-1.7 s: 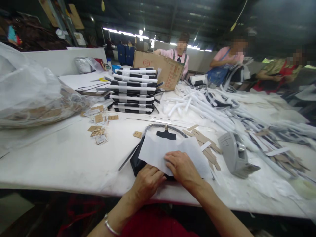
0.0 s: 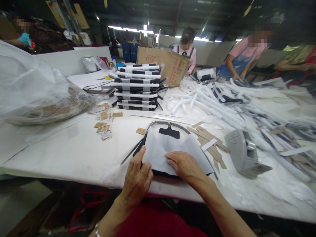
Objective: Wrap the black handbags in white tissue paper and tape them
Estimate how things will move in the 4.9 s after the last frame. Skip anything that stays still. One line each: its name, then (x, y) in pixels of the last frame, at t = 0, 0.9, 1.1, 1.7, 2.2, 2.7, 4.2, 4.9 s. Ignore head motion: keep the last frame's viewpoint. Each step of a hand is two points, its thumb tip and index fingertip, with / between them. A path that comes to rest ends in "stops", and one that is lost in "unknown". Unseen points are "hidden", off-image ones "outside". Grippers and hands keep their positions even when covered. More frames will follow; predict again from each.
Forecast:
left hand: (148, 167)/(152, 167) (168, 170)/(170, 162) (169, 170)/(168, 160) (167, 173)/(168, 160) (171, 157)/(169, 161) (168, 160)/(171, 158) (178, 177)/(176, 164) (166, 168)/(168, 157)
right hand: (168, 160)/(164, 156) (180, 163)/(173, 157) (174, 159)/(167, 156) (172, 160)/(168, 154) (173, 162)/(168, 156) (175, 162)/(172, 155) (178, 160)/(174, 157) (173, 161)/(170, 155)

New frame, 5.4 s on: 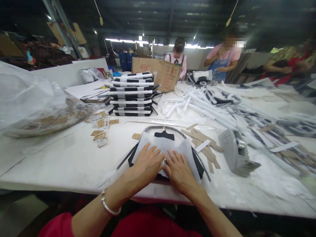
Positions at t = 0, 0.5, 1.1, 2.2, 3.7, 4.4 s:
white tissue paper sheet: (166, 151) (163, 146) (164, 148) (165, 167) stops
left hand: (165, 165)/(165, 157) (170, 168)/(171, 155) (172, 168)/(172, 154) (163, 147)/(161, 146) (160, 144)/(158, 145) (159, 144)/(156, 144)
right hand: (165, 167)/(163, 156) (170, 152)/(164, 150) (162, 134)/(161, 137) (166, 145)/(167, 148) (168, 141)/(173, 133) (167, 144)/(167, 142)

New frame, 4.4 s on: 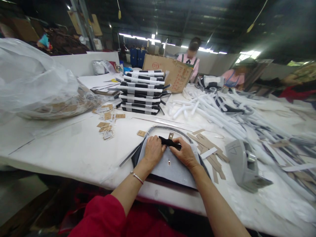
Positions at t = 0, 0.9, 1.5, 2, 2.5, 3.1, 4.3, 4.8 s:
white tissue paper sheet: (170, 168) (170, 171) (170, 173) (169, 176) (175, 173) (173, 176) (169, 173) (168, 174)
left hand: (164, 144)/(161, 143) (155, 145)/(161, 137) (170, 162)/(170, 161) (166, 184)/(168, 179) (168, 161)/(171, 159) (172, 165)/(170, 157) (171, 158)/(170, 155) (169, 159)/(169, 155)
right hand: (174, 146)/(173, 143) (174, 157)/(168, 154) (172, 165)/(167, 163) (173, 170)/(169, 169) (177, 157)/(173, 157) (174, 166)/(173, 162) (173, 164)/(166, 161) (172, 169)/(165, 167)

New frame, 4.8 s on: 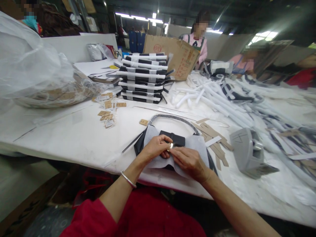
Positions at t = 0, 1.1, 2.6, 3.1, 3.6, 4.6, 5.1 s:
white tissue paper sheet: (170, 161) (174, 161) (173, 160) (171, 158) (174, 148) (175, 155) (175, 155)
left hand: (172, 147)/(172, 143) (173, 149)/(172, 139) (168, 150)/(173, 144) (171, 146)/(170, 141) (169, 145)/(169, 140) (175, 153)/(177, 150) (177, 121)/(173, 120)
right hand: (174, 156)/(168, 154) (171, 143)/(175, 148) (173, 148)/(175, 150) (177, 145)/(175, 145) (184, 130)/(185, 127) (174, 124)/(175, 118) (178, 124)/(175, 123)

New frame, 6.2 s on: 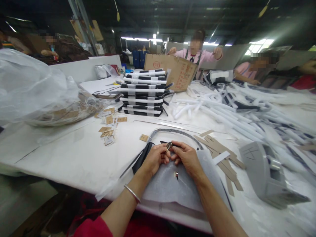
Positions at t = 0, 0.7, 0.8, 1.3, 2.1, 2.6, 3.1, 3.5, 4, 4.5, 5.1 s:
left hand: (169, 149)/(172, 148) (173, 151)/(176, 149) (172, 152)/(176, 149) (172, 154)/(172, 150) (166, 153)/(168, 156) (171, 149)/(170, 152) stops
right hand: (172, 147)/(171, 142) (174, 148)/(174, 144) (174, 147)/(174, 144) (175, 146)/(174, 144) (172, 148)/(170, 145) (172, 152)/(174, 153) (169, 157)/(170, 159) stops

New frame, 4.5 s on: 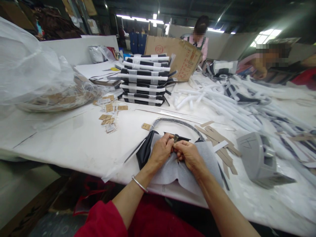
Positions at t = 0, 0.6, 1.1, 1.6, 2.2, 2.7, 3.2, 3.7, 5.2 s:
left hand: (173, 140)/(176, 141) (173, 138)/(175, 140) (174, 140)/(176, 142) (178, 144)/(178, 141) (174, 143)/(173, 145) (170, 141)/(171, 142) (172, 141)/(175, 142) (173, 143)/(175, 144) unknown
right hand: (174, 145)/(176, 148) (174, 145)/(174, 147) (174, 143)/(177, 148) (179, 137)/(178, 145) (178, 140)/(175, 144) (176, 146)/(173, 143) stops

